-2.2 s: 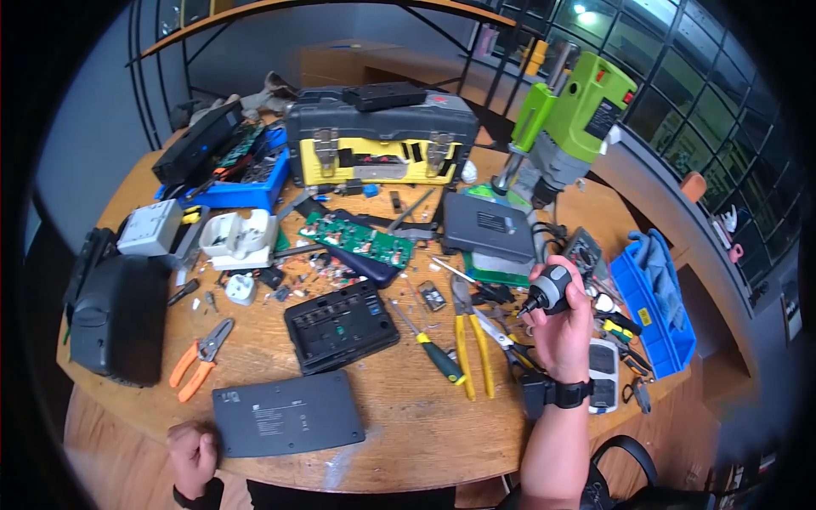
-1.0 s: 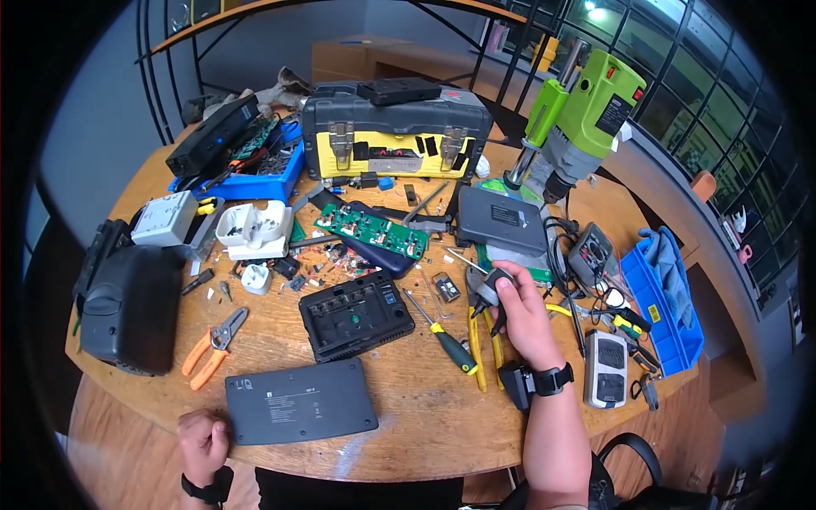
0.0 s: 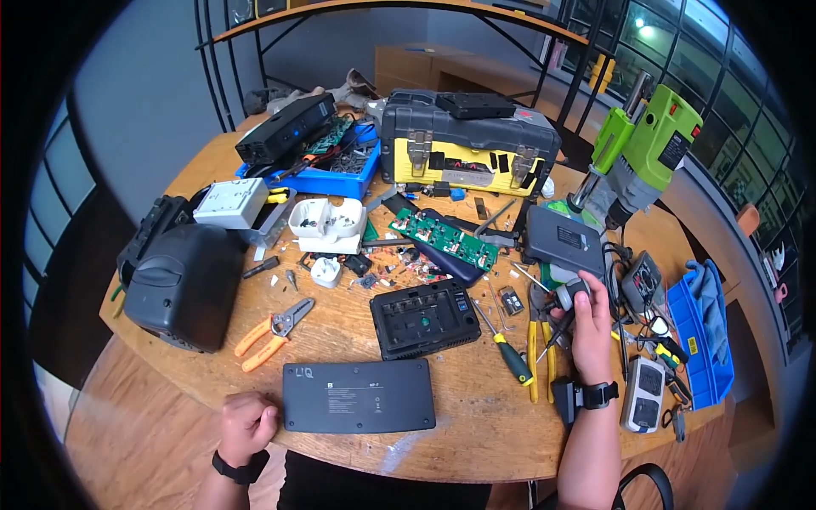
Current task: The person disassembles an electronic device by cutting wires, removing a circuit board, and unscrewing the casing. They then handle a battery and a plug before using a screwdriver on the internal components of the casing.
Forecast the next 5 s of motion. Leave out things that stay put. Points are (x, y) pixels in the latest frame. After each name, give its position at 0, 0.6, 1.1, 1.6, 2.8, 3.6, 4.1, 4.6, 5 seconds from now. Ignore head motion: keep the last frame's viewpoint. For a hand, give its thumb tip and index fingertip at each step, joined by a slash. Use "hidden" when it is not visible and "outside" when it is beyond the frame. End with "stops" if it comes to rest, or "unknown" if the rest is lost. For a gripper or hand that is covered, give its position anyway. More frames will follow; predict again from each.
grey and black stubby screwdriver: (570, 295) (571, 293) (596, 293) (597, 291) (525, 307) (517, 307) stops
white electrical plug: (325, 272) (325, 272) (325, 272) (325, 272) (325, 272) (325, 272) (339, 278) (328, 297) (379, 393)
left hand: (273, 409)/(267, 418) (274, 408)/(269, 418) (289, 422)/(270, 394) (298, 427)/(291, 392) (177, 342)/(171, 323) (331, 289)/(318, 262) (329, 303)/(336, 263) (319, 318)/(316, 284) (368, 414)/(376, 379)
right hand: (578, 291)/(577, 273) (580, 291)/(577, 273) (605, 290)/(603, 270) (600, 293)/(610, 262) (531, 304)/(536, 276) (514, 309)/(518, 281) stops

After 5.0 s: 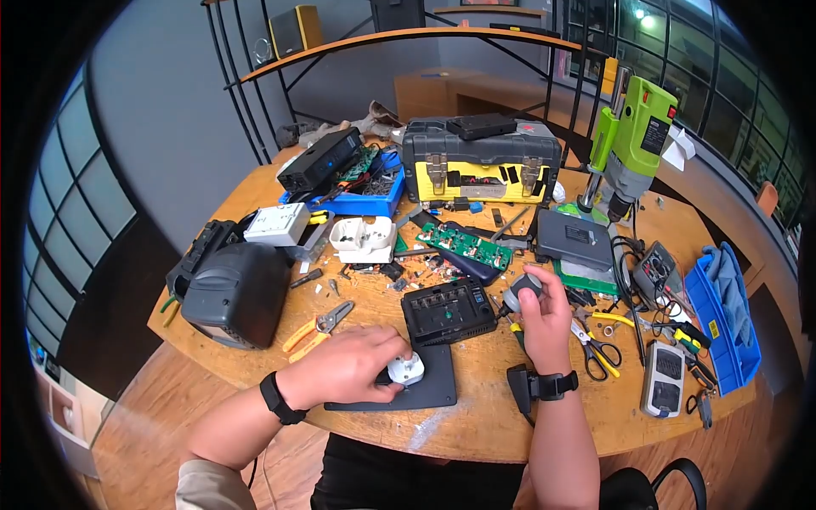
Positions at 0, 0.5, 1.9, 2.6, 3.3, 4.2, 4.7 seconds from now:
grey and black stubby screwdriver: (520, 293) (521, 293) (416, 346) (418, 347) (418, 349) stops
white electrical plug: (405, 370) (404, 374) (388, 369) stops
left hand: (395, 389)/(402, 357) (396, 394)/(401, 359) (367, 376)/(388, 349) stops
right hand: (518, 292)/(522, 269) (517, 292)/(521, 270) (414, 377)/(415, 332) (421, 374)/(415, 341) (430, 366)/(415, 347) (425, 372)/(404, 348) (421, 378)/(409, 341)

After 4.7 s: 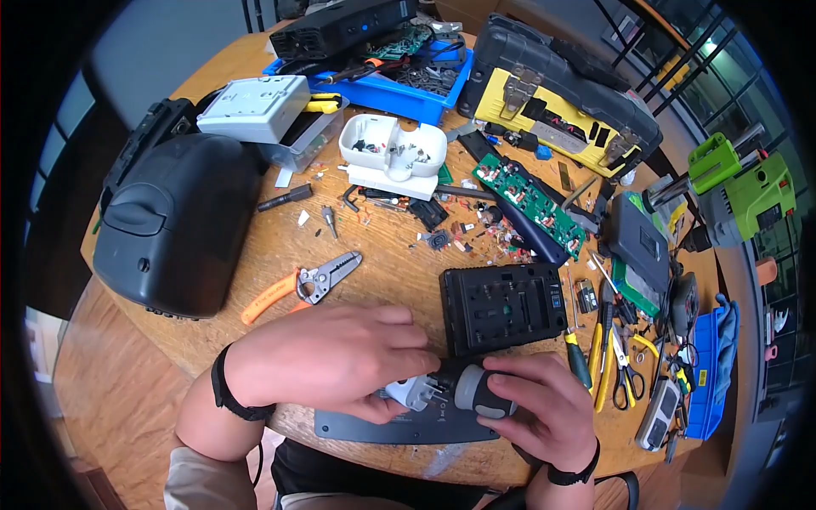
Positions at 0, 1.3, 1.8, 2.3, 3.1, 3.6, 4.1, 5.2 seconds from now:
right hand: (482, 424)/(485, 381) (457, 418)/(478, 358) (466, 424)/(467, 371) (454, 428)/(481, 370) (465, 420)/(491, 373) (467, 420)/(500, 375) (466, 424)/(498, 367) (457, 425)/(497, 371)

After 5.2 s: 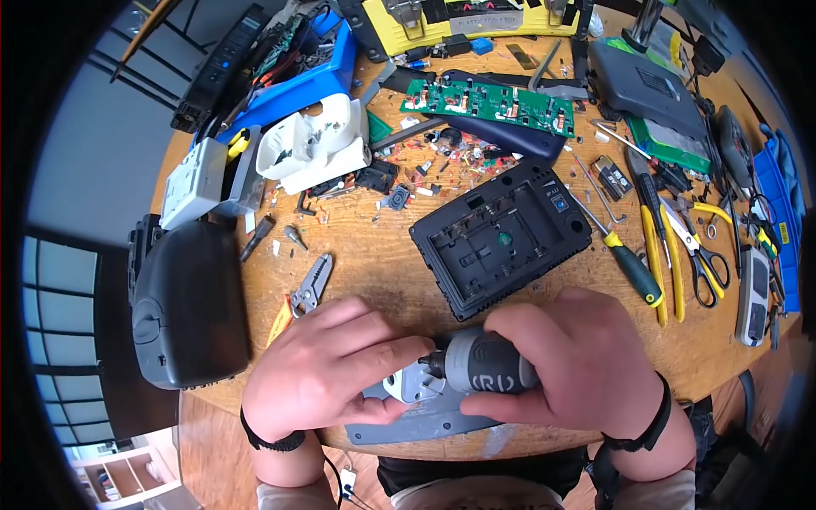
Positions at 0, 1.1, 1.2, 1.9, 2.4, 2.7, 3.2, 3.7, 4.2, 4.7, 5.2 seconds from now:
grey and black stubby screwdriver: (481, 362) (460, 368) (464, 375) (479, 360) (477, 368) (478, 373) (481, 364) (486, 358) (484, 356) (489, 358) (485, 372)
right hand: (470, 410)/(494, 333) (476, 412)/(446, 346) (476, 418)/(443, 354) (469, 403)/(452, 318) (465, 401)/(457, 307) (471, 414)/(456, 332) (478, 400)/(466, 320) (476, 393)/(464, 308) (467, 398)/(466, 314) (475, 399)/(490, 325) (472, 409)/(470, 335)

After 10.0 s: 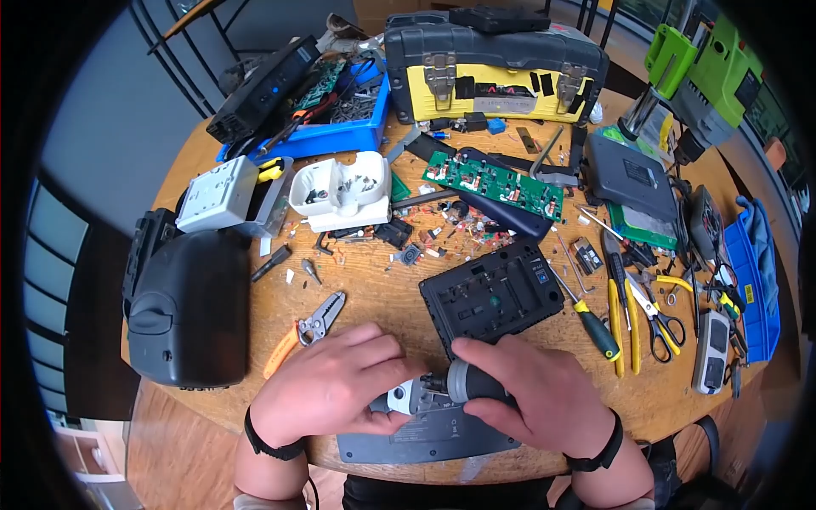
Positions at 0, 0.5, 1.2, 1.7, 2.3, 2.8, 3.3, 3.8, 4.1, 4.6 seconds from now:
right hand: (458, 417)/(468, 346) (477, 404)/(464, 348) (476, 405)/(474, 348) (470, 405)/(481, 348) (487, 393)/(471, 350) (476, 408)/(468, 361) (480, 403)/(460, 367) (480, 414)/(467, 370) (475, 417)/(470, 372) (470, 416)/(478, 364)

